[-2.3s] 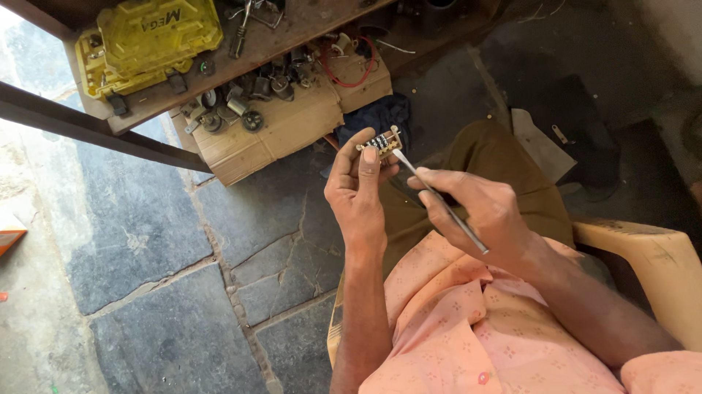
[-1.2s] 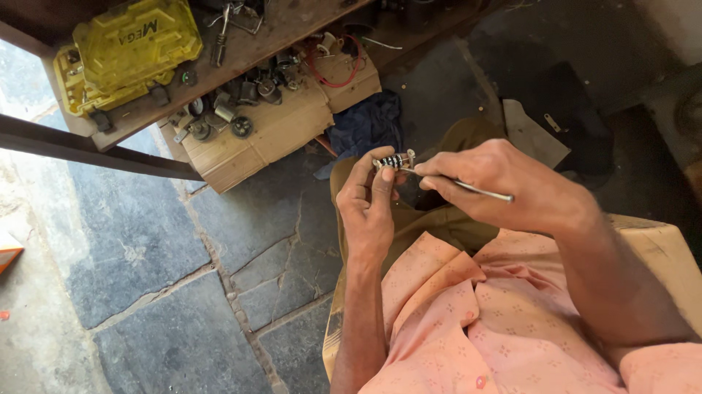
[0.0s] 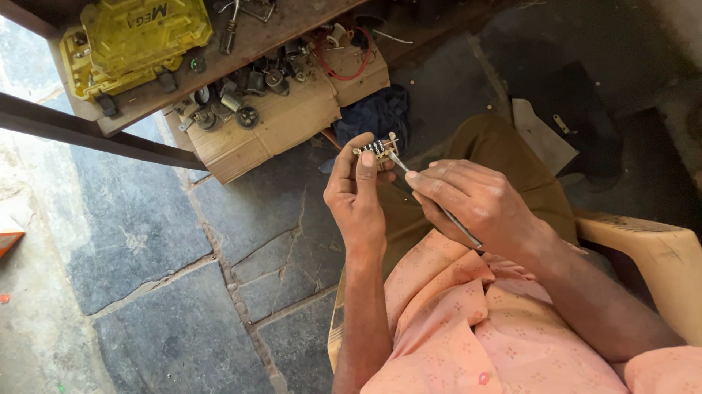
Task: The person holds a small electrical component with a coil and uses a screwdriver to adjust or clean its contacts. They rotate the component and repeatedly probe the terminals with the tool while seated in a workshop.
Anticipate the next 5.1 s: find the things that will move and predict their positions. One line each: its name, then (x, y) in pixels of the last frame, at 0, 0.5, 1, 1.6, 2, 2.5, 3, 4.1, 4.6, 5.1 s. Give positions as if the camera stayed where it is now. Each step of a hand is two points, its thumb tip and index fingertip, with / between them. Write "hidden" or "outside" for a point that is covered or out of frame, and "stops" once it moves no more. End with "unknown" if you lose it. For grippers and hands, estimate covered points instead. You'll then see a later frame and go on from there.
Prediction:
small component with black-and-white number wheels: (378, 149) (380, 155) (389, 158) (383, 149) (383, 146) (387, 151) (399, 161) (386, 156) (381, 168) (376, 174)
thin metal screwdriver: (437, 201) (456, 185) (465, 175) (455, 185) (437, 195) (441, 201) (467, 175) (475, 185) stops
left hand: (367, 153)/(371, 136) (367, 156)/(373, 139) (378, 159)/(383, 145) (362, 152)/(374, 137) (387, 158)/(379, 134) (390, 164)/(383, 138) (400, 171)/(394, 141) (384, 156)/(390, 145) (371, 156)/(382, 160) (362, 156)/(378, 168)
right hand: (418, 194)/(413, 176) (433, 184)/(424, 171) (443, 176)/(430, 163) (433, 174)/(428, 156) (417, 185)/(418, 163) (418, 193)/(419, 171) (438, 181)/(427, 166) (447, 178)/(446, 157) stops

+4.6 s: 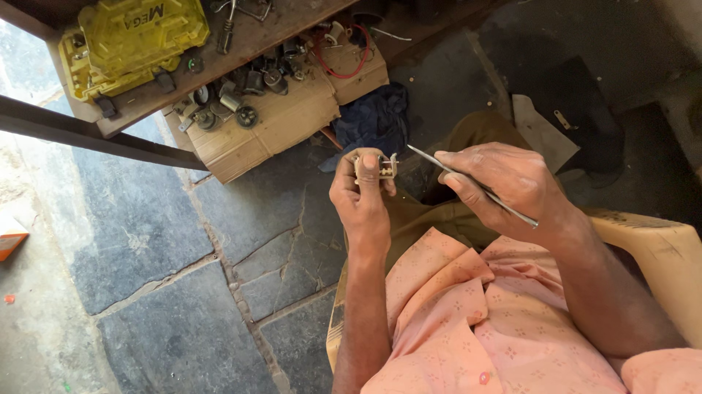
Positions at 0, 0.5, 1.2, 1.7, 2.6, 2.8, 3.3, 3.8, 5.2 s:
small component with black-and-white number wheels: (380, 167) (375, 173) (385, 156) (385, 150) (398, 151) (401, 152) (396, 148) (396, 142) (405, 150)
thin metal screwdriver: (473, 185) (471, 187) (463, 189) (442, 199) (450, 200) (459, 195) (441, 199) (430, 204) (441, 200)
left hand: (369, 155)/(381, 159) (360, 155)/(377, 167) (362, 150)/(382, 140) (364, 152)/(377, 135) (374, 158)/(389, 134) (378, 158)/(392, 134) (369, 153)/(386, 129) (384, 160)/(381, 121) (405, 165)/(396, 131)
right hand: (446, 178)/(445, 156) (444, 179)/(443, 158) (435, 184)/(433, 160) (418, 200)/(414, 169) (426, 193)/(424, 172) (433, 184)/(426, 170) (420, 197)/(414, 165) (410, 188)/(409, 162) (421, 181)/(422, 179)

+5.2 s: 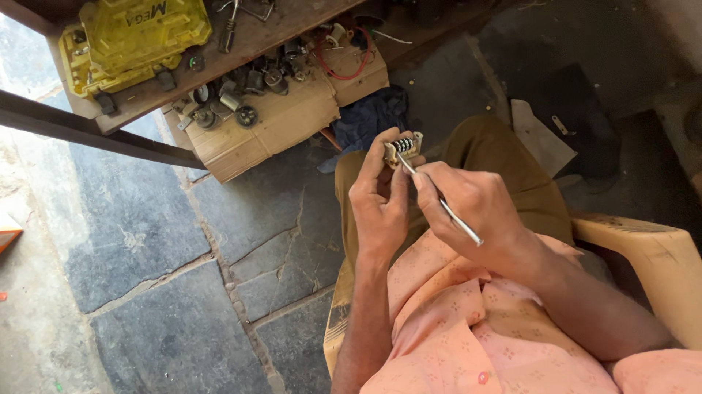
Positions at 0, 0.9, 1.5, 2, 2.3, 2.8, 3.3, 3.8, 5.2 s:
small component with black-and-white number wheels: (403, 148) (407, 156) (370, 152) (375, 159) (372, 168) (375, 174) (392, 164) (408, 162) (421, 164)
thin metal screwdriver: (439, 197) (454, 170) (456, 179) (452, 181) (452, 183) (461, 182) (480, 180) (455, 188) (463, 186)
left hand: (403, 162)/(394, 128) (403, 164)/(400, 136) (363, 155)/(366, 140) (359, 151)/(376, 150) (360, 154)/(371, 161) (360, 154)/(372, 166) (363, 161)/(393, 161) (381, 157)/(395, 155) (390, 158)/(404, 160)
right hand: (419, 179)/(420, 176) (432, 159)/(430, 178) (434, 166)/(426, 152) (431, 169)/(423, 155) (432, 170)/(424, 156) (444, 162)/(426, 142) (449, 144)/(427, 135) (412, 168)/(411, 153) (418, 169)/(423, 150)

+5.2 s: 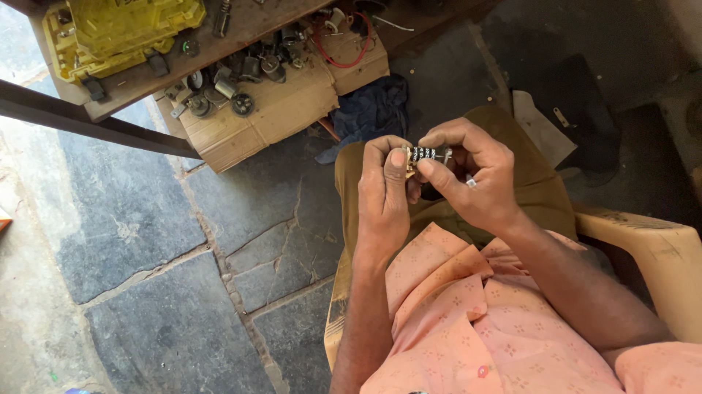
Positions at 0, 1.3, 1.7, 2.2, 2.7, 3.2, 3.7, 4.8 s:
small component with black-and-white number wheels: (427, 158) (433, 157) (440, 153) (435, 164) (428, 147) (382, 156) (399, 152) (407, 157)
thin metal screwdriver: (469, 182) (471, 172) (486, 172) (470, 182) (464, 167) (417, 163) (438, 177) (447, 170)
left hand: (395, 151)/(409, 153) (438, 169)/(425, 147) (441, 176)/(418, 150) (447, 178)/(426, 155) (435, 165)/(411, 140) (390, 165)/(375, 138) (401, 168)/(385, 134) (423, 169)/(402, 143)
right hand: (423, 162)/(429, 144) (441, 139)/(443, 153) (433, 157)/(436, 143) (437, 151)/(443, 156) (434, 146)/(432, 140) (389, 147)/(394, 142) (405, 155)/(409, 144) (413, 142)/(419, 144)

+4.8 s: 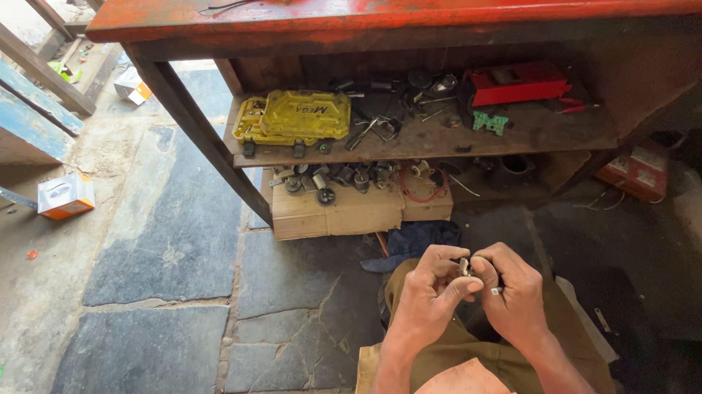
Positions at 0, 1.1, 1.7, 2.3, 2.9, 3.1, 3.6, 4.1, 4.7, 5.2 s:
small component with black-and-white number wheels: (466, 267) (467, 263) (461, 268) (462, 258) (465, 259) (468, 256) (466, 262) (470, 254) (458, 258) (462, 251)
thin metal screwdriver: (496, 290) (493, 285) (490, 289) (497, 281) (501, 276) (506, 284) (498, 281) (505, 281) (489, 283) (502, 281)
left hand: (478, 280)/(464, 255) (468, 277)/(460, 251) (472, 283)/(463, 256) (463, 271)/(454, 245) (470, 273)/(459, 246) (469, 268)/(459, 243) (474, 277)/(460, 251) (465, 266)/(457, 241) (463, 274)/(455, 244) (460, 270)/(448, 235)
right hand: (475, 257)/(477, 261) (470, 265)/(469, 263) (469, 258)/(466, 264) (469, 258)/(466, 258) (478, 253)/(473, 268) (476, 260)/(471, 254) (475, 253)/(473, 262) (472, 256)/(470, 250) (467, 250)/(468, 253) (466, 256)/(465, 245)

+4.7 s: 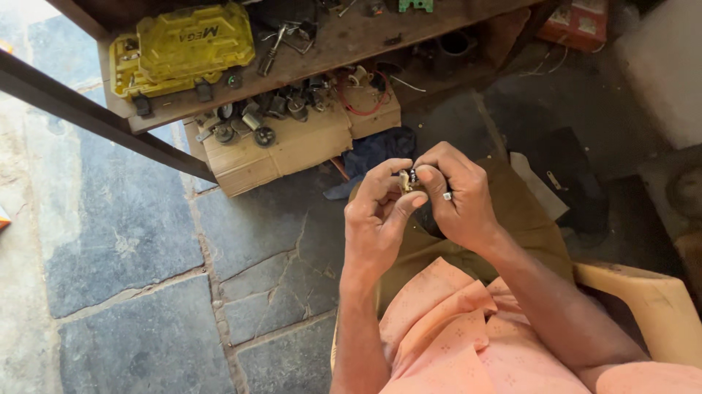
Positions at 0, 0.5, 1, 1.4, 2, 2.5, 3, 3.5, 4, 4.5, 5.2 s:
small component with black-and-white number wheels: (410, 178) (412, 170) (408, 179) (414, 176) (415, 177) (411, 179) (411, 180) (416, 180) (418, 180) (417, 181) (382, 158)
thin metal screwdriver: (448, 196) (460, 191) (449, 195) (465, 200) (471, 211) (446, 212) (452, 213) (452, 209) (464, 212) (444, 214) (490, 201)
left hand: (419, 194)/(404, 163) (414, 191)/(393, 156) (418, 197)/(396, 162) (414, 195)/(393, 161) (411, 193)/(397, 162) (412, 193)/(398, 165) (414, 195)/(401, 166) (421, 196)/(408, 169) (417, 195)/(403, 169) (420, 198)/(405, 174) (377, 175)/(369, 162)
right hand: (416, 167)/(420, 170) (417, 175)/(414, 162) (417, 167)/(418, 173) (415, 181)/(420, 163) (418, 189)/(426, 161) (417, 176)/(419, 159) (414, 180)/(417, 160) (418, 178)/(422, 163) (418, 186)/(423, 164) (417, 174)/(422, 163) (532, 216)/(466, 172)

